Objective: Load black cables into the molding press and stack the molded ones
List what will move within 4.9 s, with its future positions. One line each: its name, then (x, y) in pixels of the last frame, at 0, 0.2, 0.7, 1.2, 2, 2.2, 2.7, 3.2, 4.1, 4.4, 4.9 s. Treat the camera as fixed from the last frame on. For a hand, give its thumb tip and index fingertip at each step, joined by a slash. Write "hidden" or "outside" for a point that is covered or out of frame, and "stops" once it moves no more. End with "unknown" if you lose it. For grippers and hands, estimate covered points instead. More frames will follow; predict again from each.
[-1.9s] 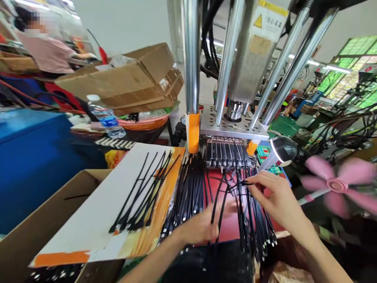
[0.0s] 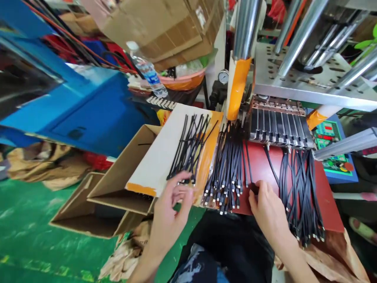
flat black cable: (249, 165) (250, 167) (258, 179) (254, 185) (270, 194) (268, 204) (261, 196) (253, 194) (255, 125) (253, 124) (253, 120)
flat black cable: hidden hidden (279, 178) (270, 188) (289, 208) (284, 212) (279, 201) (265, 194) (264, 123) stops
left hand: (194, 190)/(188, 176) (246, 226)/(248, 208) (276, 203)/(272, 213) (266, 210)/(264, 221) (282, 214)/(280, 201) (297, 194)/(292, 201) (292, 190)/(284, 198) (284, 177)/(270, 181) unknown
right hand: (256, 189)/(256, 188) (260, 193)/(259, 199) (283, 211)/(284, 217) (258, 228)/(260, 236) (277, 208)/(266, 216) (275, 212)/(268, 226) (273, 201)/(262, 205) (262, 185)/(265, 201) (260, 120)/(268, 129) (258, 119)/(265, 127) (260, 116)/(263, 124)

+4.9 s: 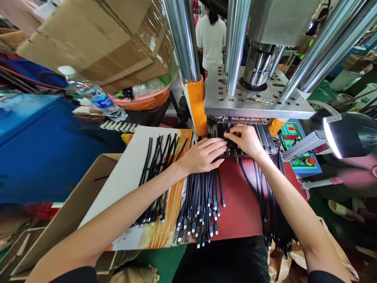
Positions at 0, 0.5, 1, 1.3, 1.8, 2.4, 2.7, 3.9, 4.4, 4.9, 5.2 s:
flat black cable: hidden hidden hidden hidden hidden hidden hidden hidden hidden (253, 178) (236, 198)
flat black cable: hidden hidden hidden hidden hidden hidden hidden hidden hidden (262, 173) (255, 191)
left hand: (222, 159)/(228, 150) (229, 165)/(232, 149) (230, 140)/(230, 127) (229, 131)/(229, 122) (222, 141)/(226, 131) (213, 173)/(221, 158) (207, 173)/(215, 161) (232, 165)/(235, 150) (214, 171)/(211, 169) (213, 181)/(201, 192) (243, 206)/(239, 216)
right hand: (224, 134)/(230, 139) (235, 135)/(231, 132) (235, 131)/(228, 123) (234, 123)/(228, 117) (244, 145)/(230, 139) (237, 147)/(235, 145) (234, 152)/(231, 146) (240, 131)/(229, 122) (246, 145)/(242, 138) (258, 194)/(259, 201) (255, 207)/(257, 216)

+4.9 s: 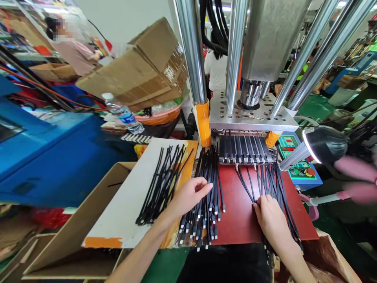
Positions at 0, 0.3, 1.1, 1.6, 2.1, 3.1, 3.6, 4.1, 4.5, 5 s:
flat black cable: (251, 185) (233, 200) (254, 203) (240, 217) (232, 200) (237, 147) (232, 144) (233, 145) stops
flat black cable: (259, 181) (252, 196) (251, 216) (251, 226) (236, 200) (242, 148) (238, 144) (239, 145) stops
left hand: (214, 185)/(203, 195) (239, 205)/(236, 218) (246, 230)/(244, 218) (251, 201)/(254, 204) (240, 169)/(238, 175) (235, 168)/(240, 157) (244, 173)/(242, 155) (239, 149)/(240, 139) (236, 140)/(237, 133) (227, 171)/(227, 170)
right hand: (256, 201)/(257, 208) (251, 210)/(254, 220) (238, 227)/(237, 241) (250, 222)/(242, 213) (230, 221)/(238, 231) (235, 140)/(239, 143) (252, 153)/(241, 147) (252, 152)/(240, 145) (243, 138)/(238, 134) (252, 166)/(250, 162)

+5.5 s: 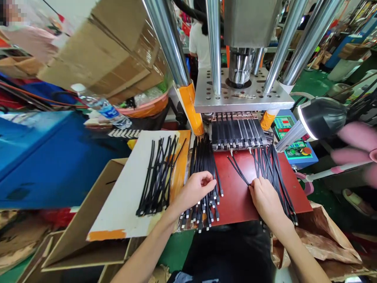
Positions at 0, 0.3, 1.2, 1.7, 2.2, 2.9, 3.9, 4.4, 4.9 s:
flat black cable: (242, 173) (234, 187) (246, 191) (243, 187) (235, 187) (233, 197) (245, 129) stops
flat black cable: (256, 165) (257, 170) (250, 194) (245, 194) (239, 192) (238, 197) (248, 129) stops
left hand: (217, 181)/(210, 187) (237, 191)/(234, 204) (243, 226)/(234, 241) (239, 182)/(243, 176) (244, 174)/(247, 184) (245, 188)/(236, 200) (239, 153)/(245, 143) (244, 154)/(248, 142) (246, 138)/(244, 126)
right hand: (253, 186)/(253, 190) (253, 184)/(254, 187) (241, 205)/(239, 210) (233, 215)/(242, 220) (232, 210)/(238, 221) (233, 198)/(229, 207) (240, 129)/(244, 136) (243, 126)/(249, 128) (249, 127)/(244, 122)

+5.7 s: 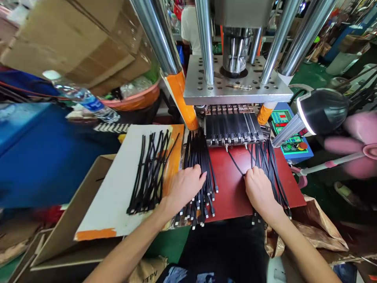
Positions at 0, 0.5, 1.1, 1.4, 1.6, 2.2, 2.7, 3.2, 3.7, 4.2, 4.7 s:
flat black cable: (237, 166) (245, 172) (231, 175) (247, 200) (244, 201) (244, 203) (250, 200) (251, 159) (256, 133) (258, 129) (256, 126)
flat black cable: hidden (252, 163) (246, 178) (253, 186) (250, 188) (251, 199) (251, 202) (250, 161) (256, 134) (258, 132) (257, 129)
left hand: (203, 174)/(198, 178) (200, 174)/(199, 180) (235, 204)/(227, 221) (237, 239)/(223, 252) (235, 234)/(225, 241) (255, 189)/(250, 196) (259, 185)/(260, 189) (252, 124)/(248, 131) (246, 144)/(252, 134) (251, 175)/(246, 179) (248, 145)/(253, 136)
right hand: (252, 181)/(249, 183) (250, 175)/(250, 176) (231, 215)/(243, 214) (241, 212)/(238, 211) (237, 209)/(238, 216) (244, 201)/(240, 198) (246, 191)/(242, 201) (245, 189)/(257, 199) (248, 121)/(257, 127) (249, 120)/(259, 125) (245, 116)/(253, 123)

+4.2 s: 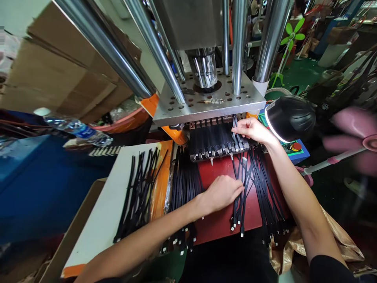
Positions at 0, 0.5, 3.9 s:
left hand: (241, 186)/(236, 192) (233, 156)/(238, 145) unknown
right hand: (228, 131)/(242, 134) (226, 127)/(236, 133) (256, 210)/(249, 203)

